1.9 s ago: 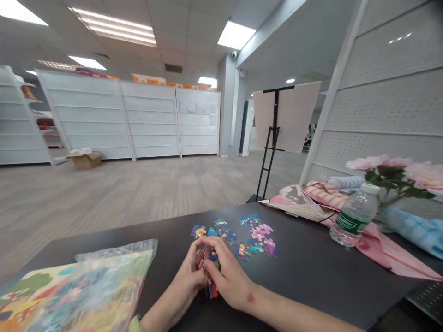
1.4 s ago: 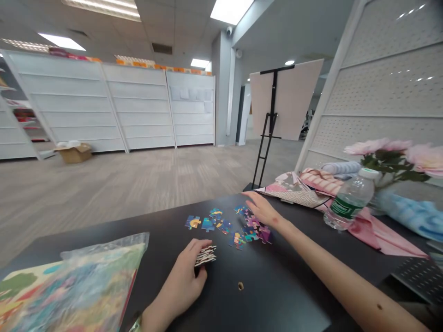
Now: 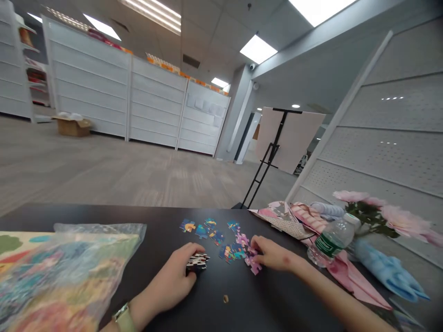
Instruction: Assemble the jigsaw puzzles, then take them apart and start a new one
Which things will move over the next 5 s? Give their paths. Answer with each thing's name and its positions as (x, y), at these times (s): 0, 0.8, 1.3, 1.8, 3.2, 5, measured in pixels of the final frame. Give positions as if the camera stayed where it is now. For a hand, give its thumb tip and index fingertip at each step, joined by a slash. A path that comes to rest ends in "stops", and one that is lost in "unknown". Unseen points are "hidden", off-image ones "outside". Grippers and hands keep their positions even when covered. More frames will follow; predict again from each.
stack of dark multicolored puzzle pieces: (197, 263) (196, 263) (195, 263) (195, 262) (197, 249) (172, 232)
bunch of pink and purple puzzle pieces: (248, 249) (240, 239) (232, 220) hidden hidden hidden
left hand: (187, 276)/(207, 258) (185, 277)/(205, 260) (185, 276)/(204, 259) (186, 275)/(205, 258) (192, 247)/(197, 233) (173, 225)/(167, 217)
right hand: (257, 258)/(253, 248) (244, 248)/(237, 230) (231, 222)/(230, 215) unknown

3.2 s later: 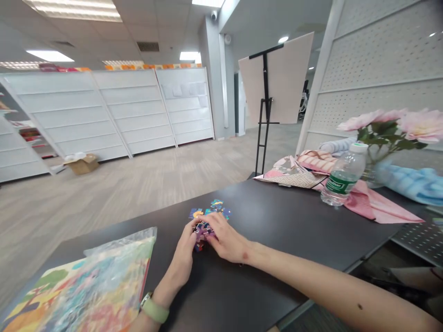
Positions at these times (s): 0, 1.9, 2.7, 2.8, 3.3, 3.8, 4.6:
stack of dark multicolored puzzle pieces: (202, 232) (177, 226) (195, 232) (193, 231) (185, 226) (171, 222) (174, 223)
bunch of blue and orange puzzle pieces: (217, 208) (217, 208) (219, 210) (220, 212) (216, 207) (204, 216) (205, 230)
left hand: (197, 233)/(200, 219) (174, 220)/(170, 215) (195, 242)/(202, 223) (193, 240)/(198, 221) (186, 235)/(187, 217) (175, 227)/(170, 213) (175, 229)/(172, 214)
right hand: (211, 240)/(196, 222) (204, 258)/(194, 247) (221, 217)/(223, 212) (224, 222)/(226, 215) (213, 203)/(214, 199) (206, 227)/(199, 212) (206, 242)/(193, 226)

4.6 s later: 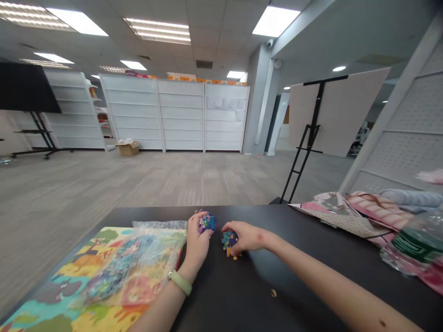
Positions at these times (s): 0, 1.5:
stack of dark multicolored puzzle pieces: (207, 224) (213, 314)
clear plastic bag of puzzle pieces: (135, 261) (191, 273)
left hand: (207, 231)/(207, 215) (185, 265)/(183, 273)
right hand: (234, 255)/(223, 234) (208, 328)/(198, 290)

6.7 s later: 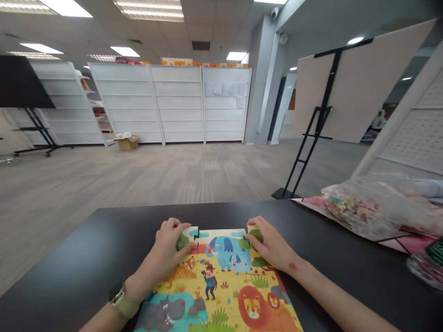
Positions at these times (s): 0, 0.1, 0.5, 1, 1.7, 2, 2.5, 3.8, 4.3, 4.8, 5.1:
yellow safari animal jigsaw puzzle: (217, 281) (218, 280) (217, 281) (219, 283) (219, 289) (220, 288) (221, 293) (218, 286) (217, 286) (220, 282) (218, 281)
left hand: (192, 240)/(191, 227) (191, 238)/(189, 227) (189, 234)/(186, 222) (196, 256)/(200, 236) (205, 262)/(209, 245) (206, 273)/(209, 242) (203, 266)/(212, 249) (199, 244)/(200, 232) (197, 247)/(199, 243) (190, 277)/(196, 268) (200, 295)/(210, 270)
right hand: (250, 233)/(248, 229) (252, 230)/(250, 226) (253, 230)/(251, 235) (256, 226)/(253, 220) (242, 262)/(236, 238) (245, 240)/(243, 222) (236, 264)/(227, 235) (242, 239)/(245, 237) (237, 280)/(228, 246) (260, 246)/(254, 232) (242, 248)/(236, 234)

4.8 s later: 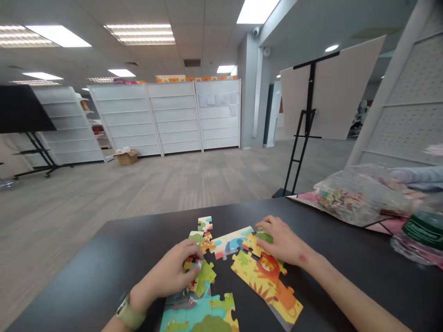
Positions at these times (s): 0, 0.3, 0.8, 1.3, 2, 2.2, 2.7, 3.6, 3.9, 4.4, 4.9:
yellow safari animal jigsaw puzzle: (225, 275) (224, 275) (224, 280) (235, 278) (235, 279) (232, 282) (226, 282) (231, 277) (231, 278) (232, 280) (228, 280)
left hand: (198, 272)/(203, 264) (208, 287)/(215, 264) (204, 261)/(210, 253) (228, 267)/(232, 242) (242, 297)/(244, 277) (224, 260)/(231, 254) (206, 243)/(213, 242) outside/(214, 316) unknown
right hand: (258, 240)/(253, 229) (243, 244)/(237, 232) (255, 245)/(244, 239) (252, 248)/(247, 247) (250, 228)/(253, 234) (256, 246)/(248, 242) (249, 253)/(240, 241) outside unknown

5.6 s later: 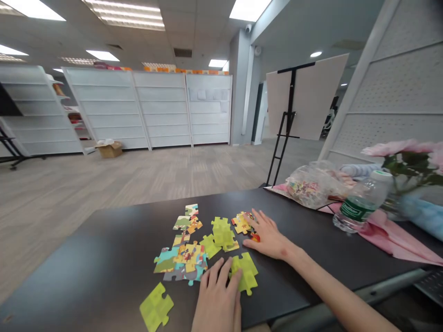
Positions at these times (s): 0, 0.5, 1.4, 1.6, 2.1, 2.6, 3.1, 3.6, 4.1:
left hand: (234, 289)/(242, 271) (228, 286)/(234, 269) (229, 293)/(238, 274) (227, 291)/(236, 272) (228, 293)/(238, 271) (234, 295)/(241, 278) (235, 295)/(241, 279) (230, 298)/(248, 278) (237, 298)/(250, 278)
right hand: (245, 239)/(242, 216) (259, 219)/(253, 222) (249, 245)/(243, 230) (259, 230)/(255, 216) (244, 243)/(243, 220) (260, 209)/(257, 199) (279, 270)/(264, 254) (279, 264)/(267, 243) (304, 319)/(280, 305)

